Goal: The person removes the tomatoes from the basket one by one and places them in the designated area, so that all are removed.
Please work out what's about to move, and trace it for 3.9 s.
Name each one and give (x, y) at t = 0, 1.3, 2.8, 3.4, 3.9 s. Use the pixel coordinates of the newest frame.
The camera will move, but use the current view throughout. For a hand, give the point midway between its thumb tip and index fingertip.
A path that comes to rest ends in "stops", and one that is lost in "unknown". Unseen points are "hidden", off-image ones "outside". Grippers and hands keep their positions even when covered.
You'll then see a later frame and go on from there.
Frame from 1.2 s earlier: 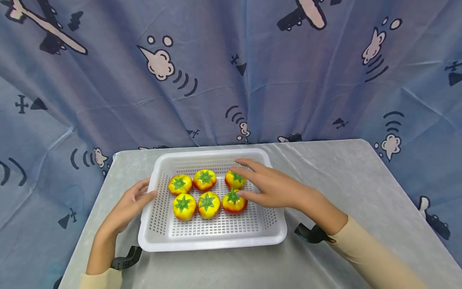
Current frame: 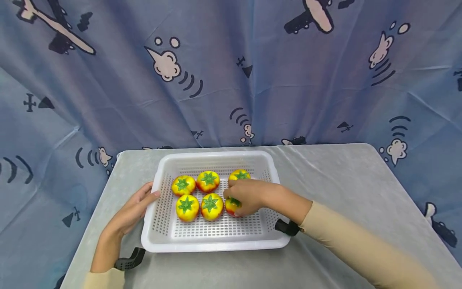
yellow-red tomato: (235, 206) (235, 207) (247, 190) (253, 182) (260, 178)
right hand: (237, 207) (239, 209) (251, 191) (256, 183) (263, 180)

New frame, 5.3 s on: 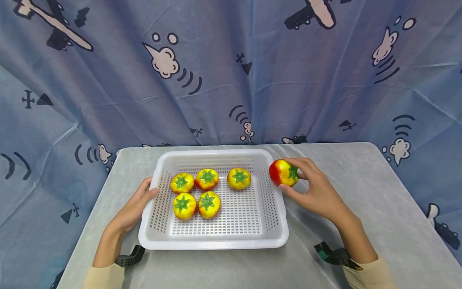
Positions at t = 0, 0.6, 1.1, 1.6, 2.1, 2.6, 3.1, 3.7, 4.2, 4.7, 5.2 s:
yellow-red tomato: (284, 173) (296, 172) (296, 175) (295, 177) (295, 179) (295, 180) (294, 180) (293, 180) stops
right hand: (289, 174) (302, 172) (301, 173) (300, 176) (299, 178) (299, 178) (298, 178) (297, 179) (298, 178) stops

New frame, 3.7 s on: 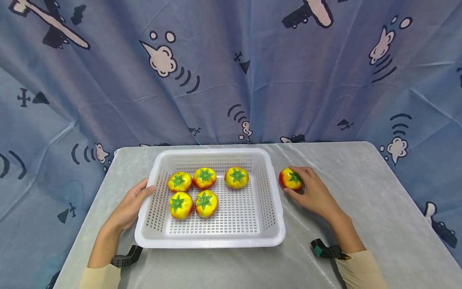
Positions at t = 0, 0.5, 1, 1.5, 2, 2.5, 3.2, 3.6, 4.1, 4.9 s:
right hand: (295, 178) (296, 177) (296, 177) (296, 174) (299, 170) (283, 165) (244, 172) (227, 178) (214, 194) (207, 209)

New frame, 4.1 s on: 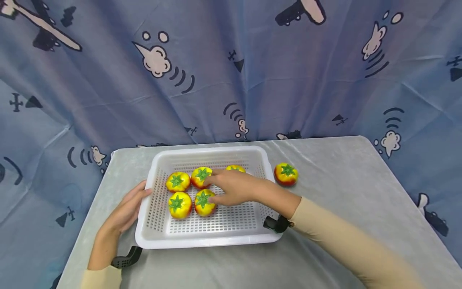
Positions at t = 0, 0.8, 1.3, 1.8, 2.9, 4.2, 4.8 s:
yellow-red tomato: (205, 203) (203, 205) (203, 207) (206, 206) (232, 185) (281, 170) (295, 167)
right hand: (213, 194) (206, 208) (207, 211) (209, 209) (235, 188) (285, 171) (300, 167)

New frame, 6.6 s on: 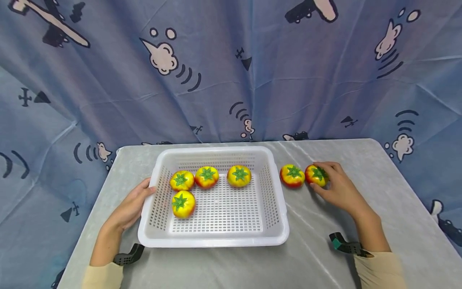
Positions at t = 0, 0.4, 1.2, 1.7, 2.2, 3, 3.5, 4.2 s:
right hand: (320, 174) (318, 175) (318, 173) (319, 172) (310, 173) (280, 168) (262, 172) (246, 176)

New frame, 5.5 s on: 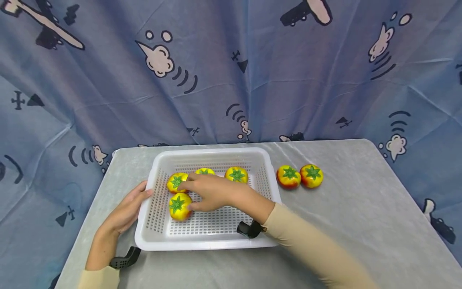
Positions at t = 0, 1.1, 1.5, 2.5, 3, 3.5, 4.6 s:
yellow-red tomato: (180, 206) (180, 208) (179, 208) (179, 209) (184, 205) (201, 188) (258, 174)
right hand: (190, 201) (184, 207) (185, 210) (182, 212) (185, 206) (203, 191) (262, 176)

